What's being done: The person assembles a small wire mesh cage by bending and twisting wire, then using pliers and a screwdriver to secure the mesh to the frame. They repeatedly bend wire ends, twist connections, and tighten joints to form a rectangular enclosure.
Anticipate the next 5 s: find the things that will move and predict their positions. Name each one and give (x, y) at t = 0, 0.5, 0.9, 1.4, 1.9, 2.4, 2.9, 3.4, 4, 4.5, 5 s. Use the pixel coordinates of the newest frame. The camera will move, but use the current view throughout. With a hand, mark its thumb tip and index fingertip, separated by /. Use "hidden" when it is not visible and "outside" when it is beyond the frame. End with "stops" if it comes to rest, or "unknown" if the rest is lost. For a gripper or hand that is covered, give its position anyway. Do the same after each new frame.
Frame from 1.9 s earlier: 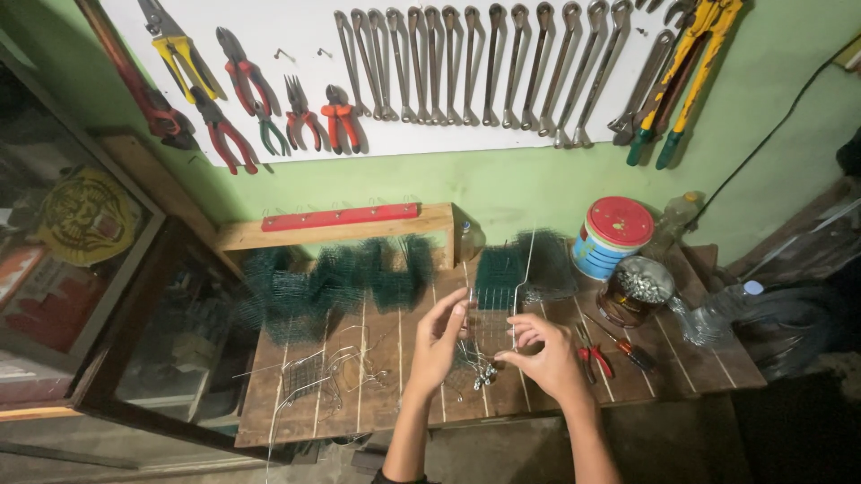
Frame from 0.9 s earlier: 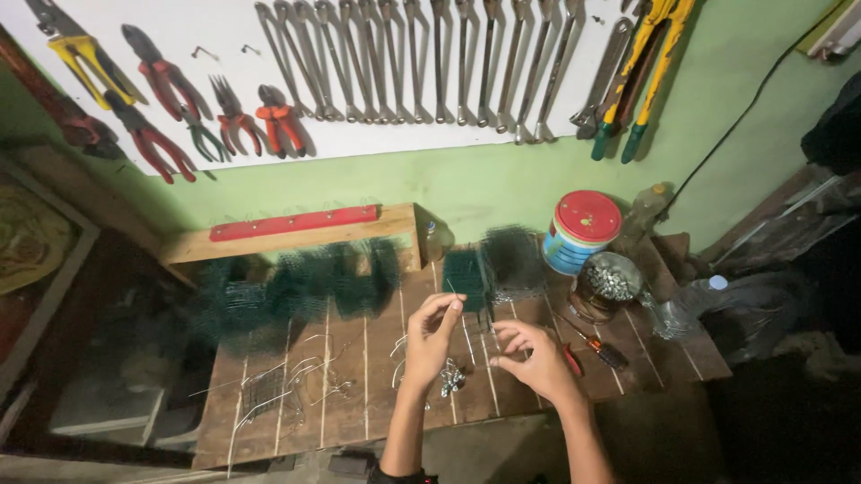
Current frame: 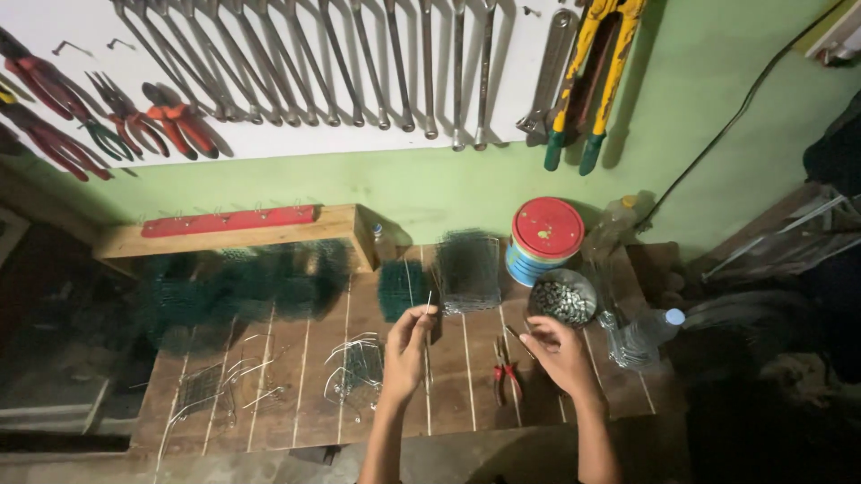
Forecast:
wire mesh panel with bent wire frame: (429, 343) (425, 361) (416, 381) (417, 389) (422, 392) (418, 394) (391, 390) (347, 375) (320, 379) (297, 384) (292, 385)
screwdriver with orange and black handle: (515, 336) (515, 336) (515, 336) (515, 336) (515, 336) (515, 336) (515, 336) (533, 367) (504, 326) (354, 402) (344, 365)
left hand: (428, 317)/(438, 314) (421, 338)/(433, 334) (409, 357)/(421, 353) (401, 362)/(413, 354) (396, 357)/(411, 358) (405, 364)/(415, 351) (381, 365)/(388, 351) (339, 353)/(347, 338) (308, 352)/(319, 330) (293, 357)/(303, 334) (286, 355)/(296, 335)
right hand: (525, 337)/(531, 321) (532, 382)/(534, 375) (524, 388)/(536, 378) (527, 391)/(537, 377) (520, 395)/(531, 381) (520, 396)/(534, 378) (531, 390)/(539, 377) (519, 381)/(524, 376) (507, 347)/(518, 332) (393, 404)/(390, 369) (346, 396)/(361, 368)

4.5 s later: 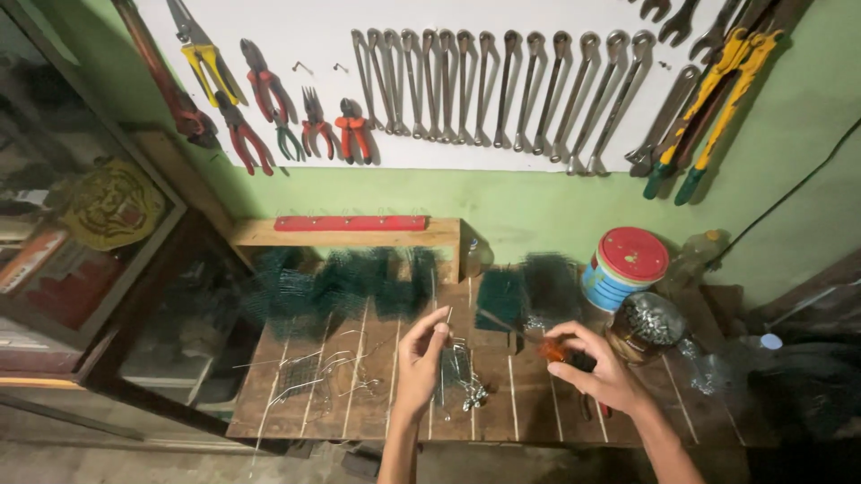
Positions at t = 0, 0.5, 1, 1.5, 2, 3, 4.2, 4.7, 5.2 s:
wire mesh panel with bent wire frame: (445, 352) (446, 350) (447, 357) (466, 341) (466, 346) (470, 346) (469, 348) (470, 345) (481, 348)
screwdriver with orange and black handle: (546, 348) (512, 330) (488, 390) (509, 365) (535, 351) (527, 366) (526, 372) (520, 381) (516, 379)
left hand: (446, 327)/(450, 309) (445, 322)/(448, 308) (441, 316)/(443, 309) (451, 328)/(441, 302) (455, 343)/(443, 323) (455, 346)/(445, 306) (453, 346)/(443, 299) (453, 346)/(448, 319) (476, 335)/(481, 322)
right hand: (552, 368)/(548, 338) (488, 368)/(495, 347) (453, 397)/(484, 378) (499, 355)/(502, 349) (501, 358)/(521, 359) (502, 364)/(513, 359) (497, 370)/(508, 364) (497, 369)/(512, 366) (492, 367)/(506, 370)

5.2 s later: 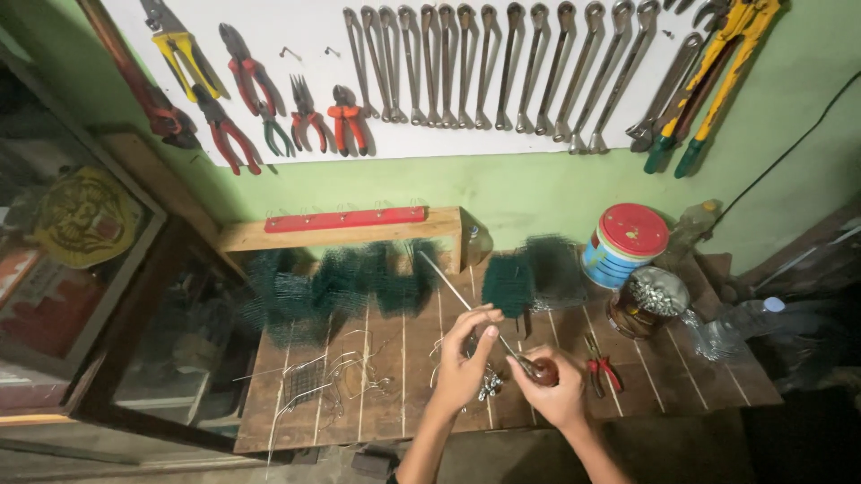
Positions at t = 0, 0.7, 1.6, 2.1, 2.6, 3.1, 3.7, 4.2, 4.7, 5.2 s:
wire mesh panel with bent wire frame: (500, 342) (529, 325) (552, 345) (559, 349) (560, 356) (556, 356) (556, 355) (554, 357) (559, 360) (561, 359)
screwdriver with orange and black handle: (540, 370) (589, 336) (648, 356) (653, 355) (636, 336) (616, 320) (608, 317) (619, 324) (613, 319) (657, 335)
left hand: (495, 329)/(500, 316) (529, 310)/(524, 282) (558, 324)/(560, 305) (568, 331)/(569, 311) (574, 336)/(576, 319) (568, 332)/(571, 321) (561, 323)/(566, 314) (563, 332)/(567, 319) (562, 323)/(566, 309) (559, 330)/(570, 317)
right hand: (513, 360)/(528, 361) (577, 351)/(578, 344) (654, 342)/(617, 335) (660, 342)/(622, 335) (656, 344)/(619, 323) (646, 344)/(611, 313) (627, 338)/(605, 310) (651, 346)/(606, 316) (640, 324)/(607, 314) (656, 355)/(622, 323)

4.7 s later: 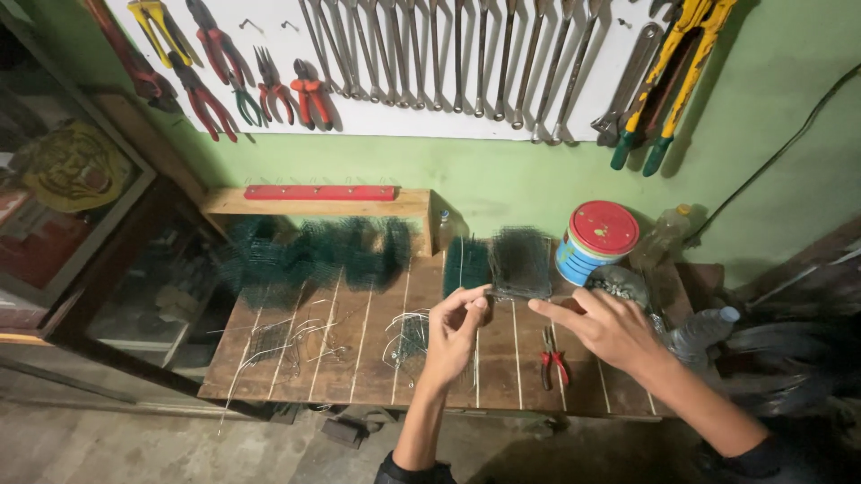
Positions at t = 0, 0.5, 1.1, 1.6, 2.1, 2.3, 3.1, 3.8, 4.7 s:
screwdriver with orange and black handle: (542, 305) (570, 321) (571, 319) (561, 303) (544, 289) (539, 286) (554, 304) (556, 299) (550, 270)
left hand: (485, 302)/(492, 289) (480, 308)/(496, 297) (485, 313)/(495, 308) (485, 311)/(492, 312) (484, 306)/(489, 309) (486, 303)/(489, 309) (475, 304)/(478, 304) (480, 311)/(488, 308) (485, 304)/(491, 296)
right hand: (570, 313)/(534, 299) (567, 341)/(538, 306) (569, 336)/(541, 306) (554, 326)/(563, 303) (549, 278)/(560, 278) (554, 268)/(552, 278) (559, 332)/(563, 318) (558, 329)/(568, 311) (567, 248)/(570, 244)

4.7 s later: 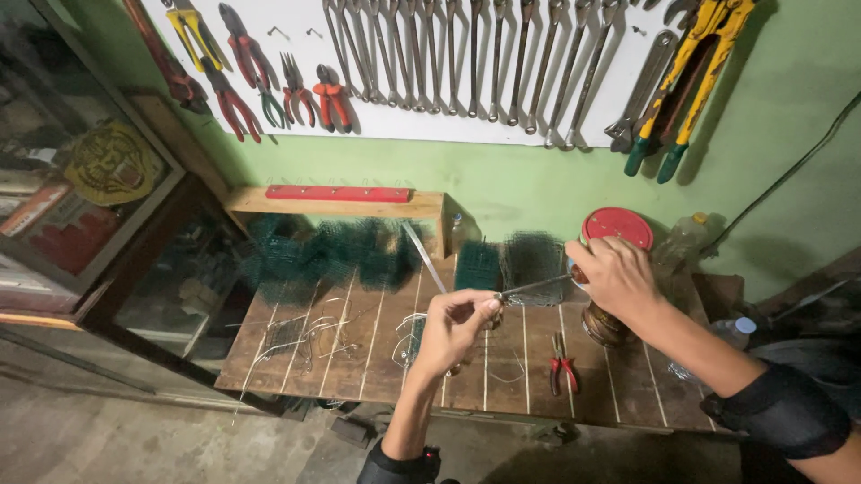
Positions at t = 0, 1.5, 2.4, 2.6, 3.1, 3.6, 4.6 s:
wire mesh panel with bent wire frame: (492, 343) (501, 348) (500, 341) (506, 345) (504, 338) (501, 337) (502, 321)
screwdriver with orange and black handle: (562, 277) (555, 291) (536, 293) (546, 298) (574, 305) (560, 329) (546, 303)
left hand: (495, 307)/(501, 300) (497, 314)/(503, 307) (495, 302)/(499, 292) (511, 319)/(514, 300) (501, 304)/(498, 280) (494, 296)/(495, 284) (505, 312)/(499, 302)
right hand: (580, 256)/(582, 252) (562, 279)/(566, 280) (537, 267)/(539, 285) (543, 268)/(548, 291) (555, 294)/(568, 314) (529, 340)/(540, 354) (519, 334)/(516, 336)

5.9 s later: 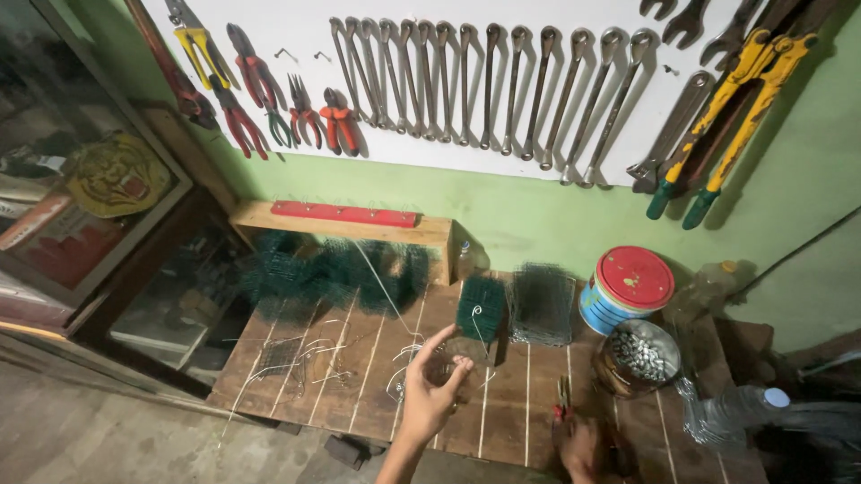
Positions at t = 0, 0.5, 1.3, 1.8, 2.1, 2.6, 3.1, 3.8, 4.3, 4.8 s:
wire mesh panel with bent wire frame: (460, 359) (436, 356) (412, 358) (388, 367) (386, 365) (385, 364) (381, 367) (390, 366) (394, 364) (441, 368)
red-handled needle-nose pliers: (562, 411) (562, 415) (469, 343) (376, 363) (348, 367) (355, 367) (337, 374) (328, 373) (396, 370) (460, 362)
left hand: (469, 365)/(457, 326) (446, 360)/(438, 326) (420, 363)/(420, 334) (395, 371)/(396, 340) (391, 374)/(390, 334) (391, 375)/(391, 334) (381, 370)/(386, 331) (385, 372)/(393, 333) (389, 368)/(391, 322) (435, 382)/(423, 321)
right hand: (565, 423)/(578, 408) (550, 425)/(569, 426) (546, 371)/(515, 350) (462, 381)/(450, 375) (454, 385)/(442, 375) (451, 386)/(442, 383) (437, 395)/(448, 374) (430, 404)/(448, 353) (462, 383)/(479, 350) (494, 367)/(511, 351)

